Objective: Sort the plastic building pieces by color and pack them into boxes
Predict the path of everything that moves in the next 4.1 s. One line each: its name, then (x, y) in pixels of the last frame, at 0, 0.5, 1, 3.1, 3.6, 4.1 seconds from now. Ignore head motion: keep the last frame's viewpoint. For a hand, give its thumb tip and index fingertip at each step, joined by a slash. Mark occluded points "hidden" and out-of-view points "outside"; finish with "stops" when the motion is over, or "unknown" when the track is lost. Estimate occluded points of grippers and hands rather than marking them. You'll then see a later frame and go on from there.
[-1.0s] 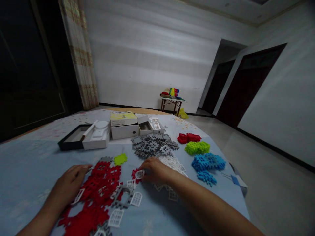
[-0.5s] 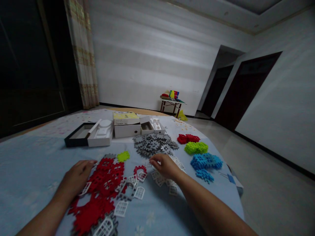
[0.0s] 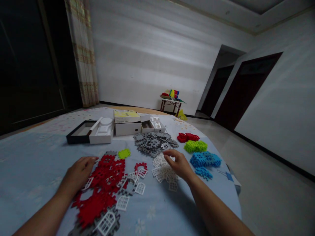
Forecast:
red open frame tile: (141, 169) (141, 169) (141, 169) (180, 135) (183, 133) hidden
right hand: (165, 157)/(163, 154) (144, 177)/(140, 177) (166, 157)/(162, 151) (180, 136)/(179, 137) (185, 133)/(184, 133) (170, 134)/(167, 133)

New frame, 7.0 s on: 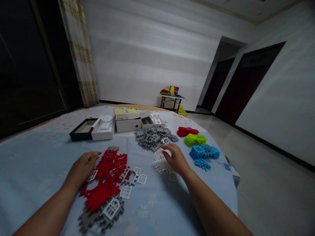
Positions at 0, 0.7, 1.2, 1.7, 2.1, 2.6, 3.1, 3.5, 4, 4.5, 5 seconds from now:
white arched window piece: (142, 179) (150, 169) (156, 162) hidden hidden hidden hidden hidden hidden hidden hidden
white window piece: (136, 172) (136, 172) (136, 172) (136, 172) (138, 172) (140, 173) (137, 172) (137, 172) (137, 172) (136, 171) (154, 159)
gray open frame tile: (130, 177) (130, 177) (130, 177) (130, 177) (131, 176) (138, 171) hidden hidden hidden hidden hidden
right hand: (164, 152)/(160, 148) (140, 189)/(139, 175) (157, 168)/(152, 156) (153, 167)/(149, 160) (136, 181)/(132, 170) (144, 170)/(143, 166) (157, 145)/(156, 143) (151, 155)/(148, 151) (166, 146)/(163, 144) (141, 167)/(137, 164) (154, 162)/(148, 157)

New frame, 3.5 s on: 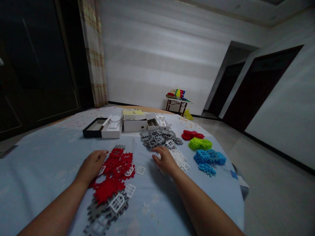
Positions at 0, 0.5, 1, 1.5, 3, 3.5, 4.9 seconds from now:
white window piece: (141, 170) (141, 170) (140, 169) (158, 159) hidden hidden hidden
white arched window piece: (117, 203) (117, 203) (117, 203) (117, 203) (137, 184) hidden (140, 187)
gray toothed tile: (119, 205) (119, 205) (119, 205) (119, 205) (139, 183) (138, 185) hidden
right hand: (155, 155)/(152, 151) (170, 148)/(167, 146) (145, 166)/(141, 163) (158, 162)/(152, 157) (138, 191)/(136, 175) (145, 193)/(141, 185) (142, 194)/(131, 185)

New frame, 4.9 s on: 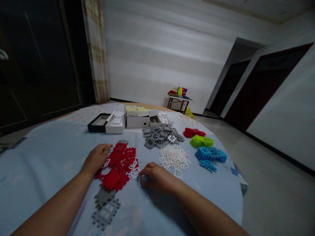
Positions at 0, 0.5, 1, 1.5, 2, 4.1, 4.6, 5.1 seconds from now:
red toothed tile: (112, 179) (112, 179) (112, 179) (113, 181) (143, 168) (197, 129) hidden hidden
left hand: (110, 146)/(112, 147) (110, 146)/(112, 147) (110, 146)/(113, 147) (110, 146)/(113, 147) (121, 147)/(123, 150) unknown
right hand: (145, 186)/(135, 177) (172, 151)/(170, 148) (141, 178)/(135, 172) (118, 192)/(114, 184) (148, 165)/(145, 159) (196, 129)/(200, 125) unknown

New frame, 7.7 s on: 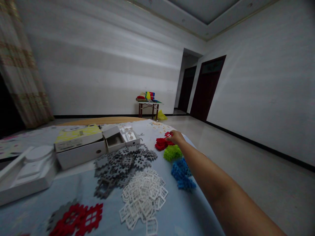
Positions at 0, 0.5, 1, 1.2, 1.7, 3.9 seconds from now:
right hand: (167, 139)/(169, 134) (174, 136)/(177, 132) (143, 150)/(142, 145) (106, 201)/(103, 191) (96, 214)/(96, 222) (160, 140)/(160, 136)

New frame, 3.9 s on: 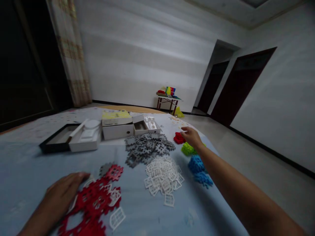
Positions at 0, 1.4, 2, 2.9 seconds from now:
solid gray square tile: hidden (91, 222) (89, 223) (150, 140)
left hand: (82, 177)/(89, 178) (67, 173)/(79, 175) (65, 180)/(75, 183) (81, 168)/(89, 170)
right hand: (181, 133)/(181, 129) outside/(88, 225) outside/(82, 229) (154, 143)/(154, 137)

